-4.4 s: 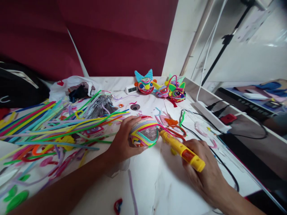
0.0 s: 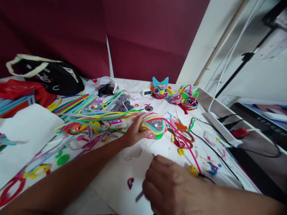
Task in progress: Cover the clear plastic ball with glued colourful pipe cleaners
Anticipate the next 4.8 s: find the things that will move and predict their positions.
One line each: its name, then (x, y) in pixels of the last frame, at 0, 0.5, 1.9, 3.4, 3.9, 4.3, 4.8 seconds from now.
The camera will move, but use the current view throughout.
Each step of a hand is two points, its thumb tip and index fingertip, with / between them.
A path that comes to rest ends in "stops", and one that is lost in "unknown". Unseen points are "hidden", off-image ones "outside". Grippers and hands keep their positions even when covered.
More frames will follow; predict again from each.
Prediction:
short lilac pipe cleaner: (140, 195) (153, 128) hidden hidden hidden hidden hidden
left hand: (151, 131)/(150, 114) (151, 131)/(151, 114) (148, 125)/(152, 115) stops
right hand: (142, 194)/(149, 195) (161, 134)/(156, 132) (157, 132)/(153, 132) (163, 139)/(159, 136) stops

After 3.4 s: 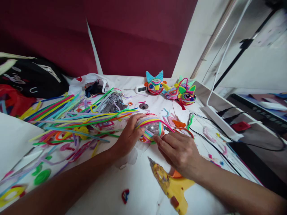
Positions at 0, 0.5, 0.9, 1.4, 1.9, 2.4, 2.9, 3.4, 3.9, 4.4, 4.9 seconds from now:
left hand: (143, 128)/(145, 116) (143, 127)/(145, 116) (143, 127)/(145, 116) (143, 127)/(145, 117) (149, 133)/(146, 116) (149, 133)/(146, 116) (150, 134)/(147, 117) (149, 134)/(147, 117) (149, 134)/(147, 117) (148, 134)/(147, 117) (150, 136)/(147, 118)
right hand: (159, 144)/(155, 140) (159, 142)/(155, 140) (159, 142)/(155, 140) (159, 142)/(155, 139) (160, 142)/(156, 140) (160, 144)/(155, 141) (164, 147)/(159, 144) (162, 137)/(161, 142) (165, 135)/(163, 138) (162, 132)/(162, 136) (162, 133)/(160, 135)

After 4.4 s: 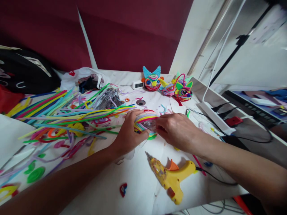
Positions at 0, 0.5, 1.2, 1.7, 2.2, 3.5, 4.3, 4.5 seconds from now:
left hand: (145, 130)/(144, 113) (147, 132)/(144, 113) (147, 131)/(146, 113) (147, 133)/(146, 114) (148, 133)/(146, 115) (150, 131)/(145, 113) (141, 119)/(143, 111) (142, 119)/(144, 110)
right hand: (159, 127)/(159, 131) (159, 128)/(157, 131) (161, 130)/(161, 132) (145, 132)/(145, 132) (145, 133)/(145, 135) (145, 126)/(145, 105) (142, 125)/(145, 106) (143, 125)/(145, 106)

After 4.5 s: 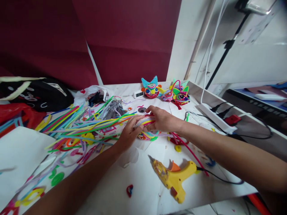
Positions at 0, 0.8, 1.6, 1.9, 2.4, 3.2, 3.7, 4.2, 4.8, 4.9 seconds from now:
left hand: (142, 125)/(144, 117) (143, 125)/(145, 117) (147, 129)/(145, 117) stops
right hand: (144, 131)/(145, 113) (150, 133)/(149, 116) (149, 133)/(149, 116) (149, 133)/(148, 116) (150, 132)/(148, 116) (159, 131)/(156, 133) (157, 127)/(155, 130) (156, 127)/(154, 130) (156, 126)/(154, 127) (156, 126)/(154, 126)

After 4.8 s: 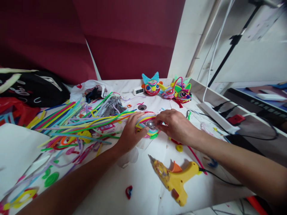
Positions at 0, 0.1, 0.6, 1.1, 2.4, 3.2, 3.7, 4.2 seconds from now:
left hand: (147, 128)/(145, 115) (146, 127)/(145, 114) (144, 122)/(143, 109) (143, 120)/(145, 107) (147, 122)/(149, 109) (148, 123)/(150, 111) (149, 124)/(152, 119) (148, 124)/(154, 118)
right hand: (157, 125)/(155, 126) (157, 124)/(155, 125) (154, 121)/(148, 112) (153, 121)/(147, 112) (156, 121)/(150, 111) (156, 115)/(157, 115) stops

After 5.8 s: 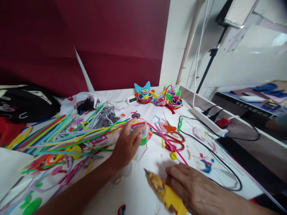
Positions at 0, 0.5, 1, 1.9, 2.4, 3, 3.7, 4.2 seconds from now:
yellow hot glue gun: (167, 195) (185, 145) (186, 141) (185, 146) (185, 150) stops
red-orange handled scissors: (173, 137) (173, 137) (173, 137) (170, 133) (160, 131) (165, 124) (163, 133) (162, 131)
right hand: (175, 191)/(165, 187) (194, 150)/(183, 143) (194, 146)/(189, 140) (168, 138)/(165, 134) (162, 136)/(160, 131) (166, 129)/(166, 121) (173, 139)/(163, 132) (175, 136)/(165, 132)

